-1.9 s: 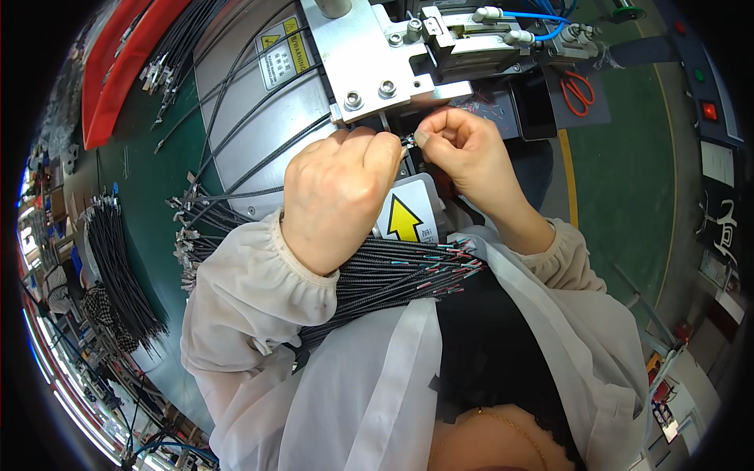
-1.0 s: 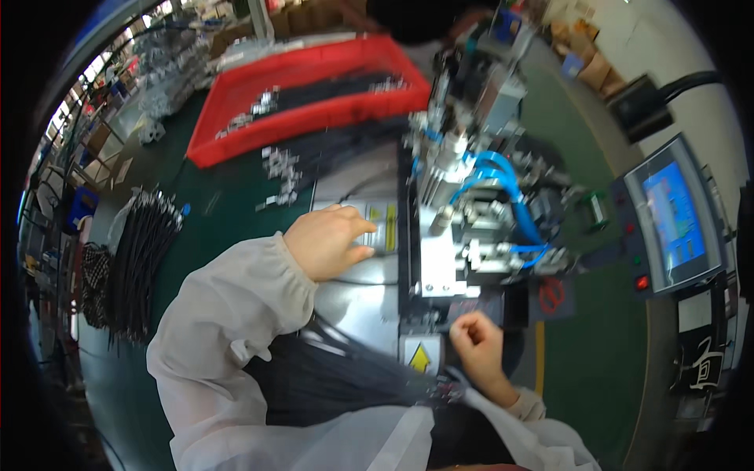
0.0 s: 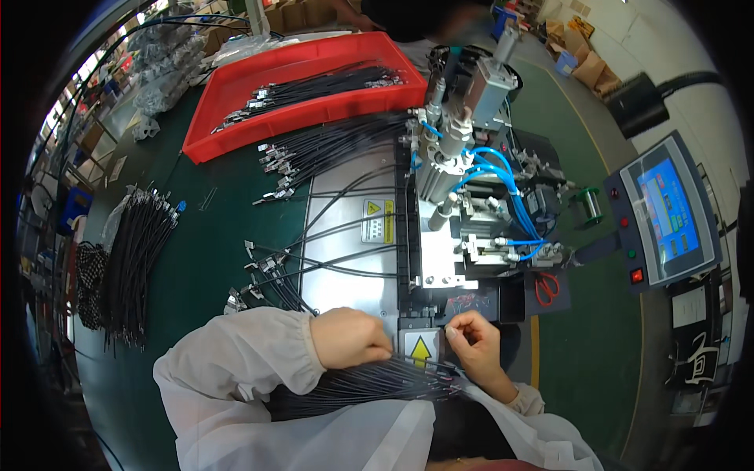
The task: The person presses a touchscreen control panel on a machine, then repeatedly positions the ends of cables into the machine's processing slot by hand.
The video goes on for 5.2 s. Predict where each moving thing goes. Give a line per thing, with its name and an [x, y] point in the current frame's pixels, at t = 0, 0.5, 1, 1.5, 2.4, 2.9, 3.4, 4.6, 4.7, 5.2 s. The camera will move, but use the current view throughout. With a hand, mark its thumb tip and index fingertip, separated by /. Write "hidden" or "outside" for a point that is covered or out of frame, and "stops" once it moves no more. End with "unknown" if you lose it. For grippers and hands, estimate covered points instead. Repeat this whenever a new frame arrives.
black braided cable: [348, 359] [381, 311] [401, 312] [405, 311] [376, 295] [371, 297] [376, 277] [370, 273] stops
left hand: [382, 360]/[384, 350] [398, 330]/[398, 329] [431, 322]/[429, 326] [435, 326]/[434, 323] [424, 311]/[423, 308] [421, 310]/[428, 305] [389, 294]/[398, 283] [429, 319]/[423, 320] [430, 324]/[425, 322] [423, 319]/[419, 315]
right hand: [449, 329]/[450, 329] [452, 318]/[445, 308] [453, 313]/[447, 308] [455, 319]/[448, 318] [442, 307]/[444, 306] [441, 306]/[442, 307] [449, 300]/[449, 302] [449, 314]/[446, 308] [451, 315]/[447, 310] [452, 316]/[448, 315]

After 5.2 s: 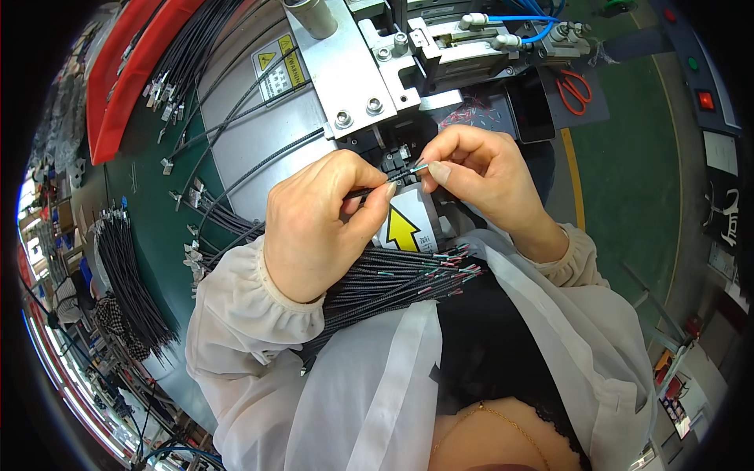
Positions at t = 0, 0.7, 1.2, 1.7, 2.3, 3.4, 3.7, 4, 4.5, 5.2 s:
black braided cable: [295, 215] [279, 212] [277, 209] [275, 208] [257, 181] stops
black braided cable: hidden hidden hidden hidden hidden [298, 220] [299, 219] [288, 209] [284, 207] [281, 203]
left hand: [383, 188]/[371, 186] [389, 172]/[378, 174] [390, 166]/[384, 164] [357, 185]/[361, 169] [372, 236]/[384, 216] [390, 178]/[391, 187] [392, 179]/[395, 188] [386, 187]/[376, 181] [389, 171]/[380, 169] [387, 166]/[384, 161]
right hand: [431, 168]/[423, 168] [419, 155]/[421, 151] [415, 149]/[416, 151] [415, 144]/[414, 148] [428, 136]/[431, 144] [423, 162]/[410, 155] [424, 159]/[410, 155] [421, 168]/[420, 170] [422, 155]/[422, 156] [416, 145]/[416, 147]

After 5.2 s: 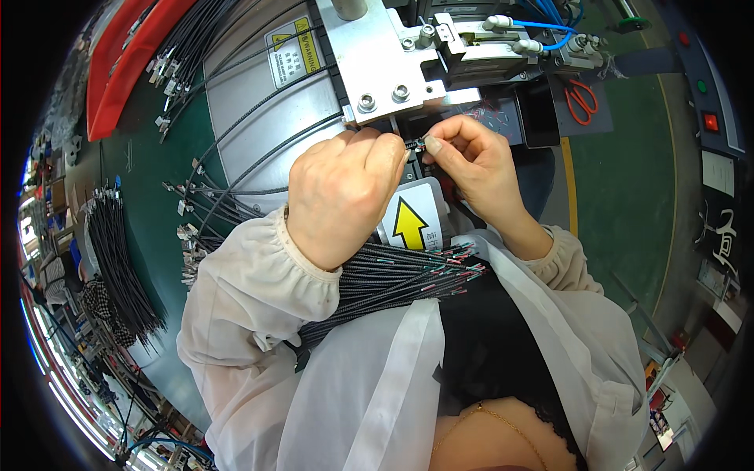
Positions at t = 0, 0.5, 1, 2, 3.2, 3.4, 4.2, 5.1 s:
black braided cable: [283, 190] [285, 183] [250, 109] stops
black braided cable: hidden hidden hidden [303, 210] [285, 193] [286, 188] [279, 193] [260, 151]
left hand: [399, 158]/[397, 153] [361, 175]/[372, 157] [317, 224]/[316, 202] [407, 178]/[407, 190] [402, 166]/[394, 163] [398, 162]/[399, 155] [350, 183]/[365, 164] [419, 184]/[415, 179]
right hand: [428, 140]/[427, 143] [426, 140]/[425, 144] [442, 132]/[446, 145] [430, 171]/[420, 159] [434, 152]/[435, 150] [434, 149]/[434, 145] [425, 141]/[426, 146] [435, 176]/[431, 164]

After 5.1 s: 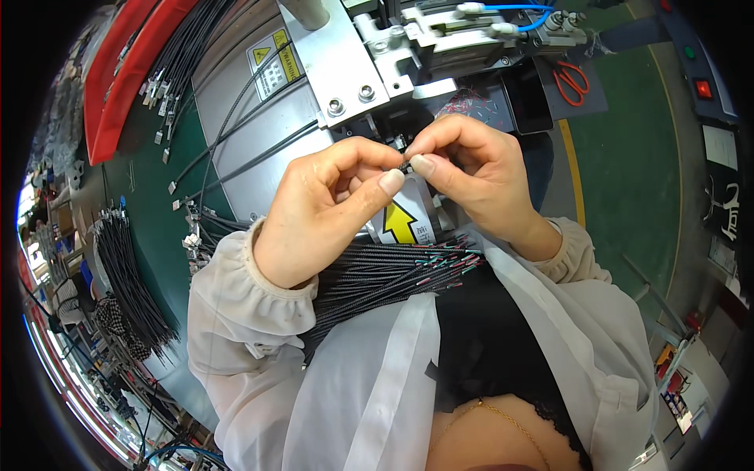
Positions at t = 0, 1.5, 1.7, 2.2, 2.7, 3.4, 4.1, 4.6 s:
black braided cable: [295, 212] [286, 188] [280, 184] [273, 181] [272, 182] [272, 185] [247, 153] [247, 153]
left hand: [399, 177]/[397, 173] [379, 171]/[370, 166] [375, 167]/[370, 165] [379, 160]/[377, 157] [383, 157]/[378, 157] [385, 155]/[378, 155] [344, 196]/[358, 172] [393, 170]/[399, 185]
right hand: [415, 168]/[410, 157] [427, 154]/[416, 148] [416, 155]/[421, 153] [413, 140]/[415, 142] [411, 136]/[413, 133] [413, 138]/[415, 140] [414, 129]/[417, 134] [422, 171]/[409, 155]

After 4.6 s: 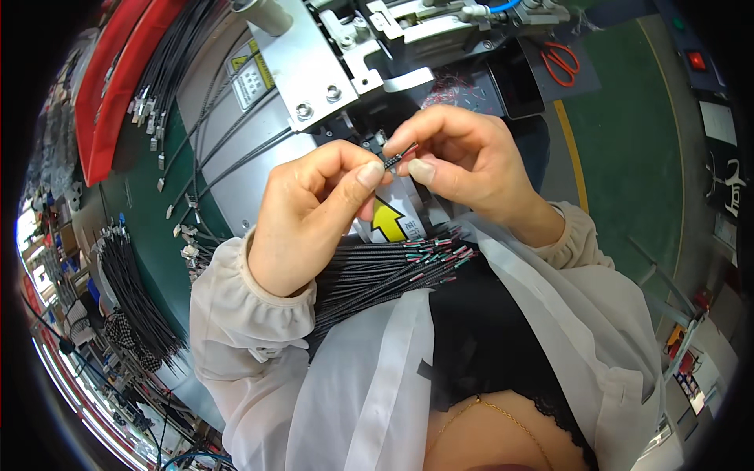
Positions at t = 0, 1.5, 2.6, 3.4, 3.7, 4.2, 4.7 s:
black braided cable: [295, 218] [272, 222] [269, 203] [271, 200] [272, 202] [242, 189] [236, 172]
left hand: [377, 166]/[386, 180] [375, 169]/[368, 162] [370, 151]/[365, 148] [374, 148]/[367, 146] [364, 156]/[359, 156] [314, 175]/[319, 151] [328, 247]/[327, 234]
right hand: [408, 164]/[392, 149] [396, 142]/[397, 147] [399, 133]/[400, 131] [399, 128]/[399, 122] [400, 128]/[400, 129] [407, 115]/[409, 114] [409, 142]/[402, 135]

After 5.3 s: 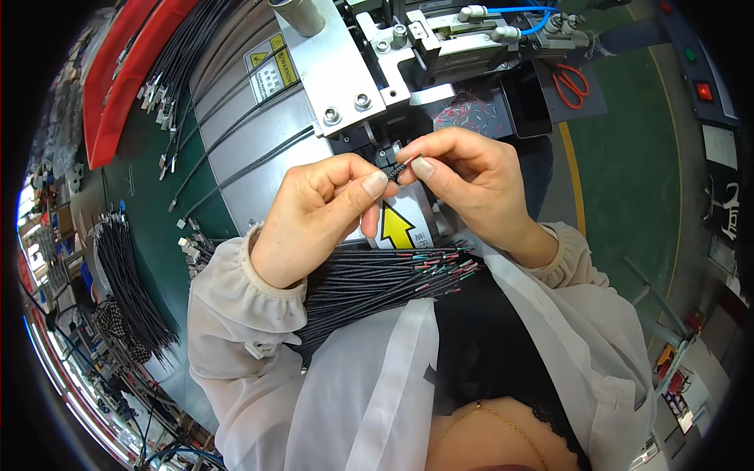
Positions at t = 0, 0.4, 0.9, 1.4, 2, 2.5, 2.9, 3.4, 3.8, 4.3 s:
black braided cable: [300, 221] [297, 225] [301, 222] [278, 200] [277, 199] [274, 205] hidden hidden hidden hidden
black braided cable: hidden hidden hidden hidden hidden hidden hidden [304, 227] [296, 226] [296, 213]
left hand: [386, 175]/[392, 197] [383, 175]/[389, 191] [392, 195]/[384, 193] [379, 172]/[373, 171] [386, 164]/[378, 164] [336, 197]/[345, 170] [396, 236]/[409, 217] [398, 182]/[395, 186] [395, 177]/[390, 188] [400, 194]/[387, 193]
right hand: [416, 165]/[403, 154] [415, 164]/[401, 152] [420, 172]/[403, 174] [416, 161]/[417, 156] [414, 140]/[414, 138] [408, 145]/[412, 150] [419, 135]/[426, 143] [424, 171]/[416, 160] [425, 165]/[414, 158] [431, 174]/[428, 171]

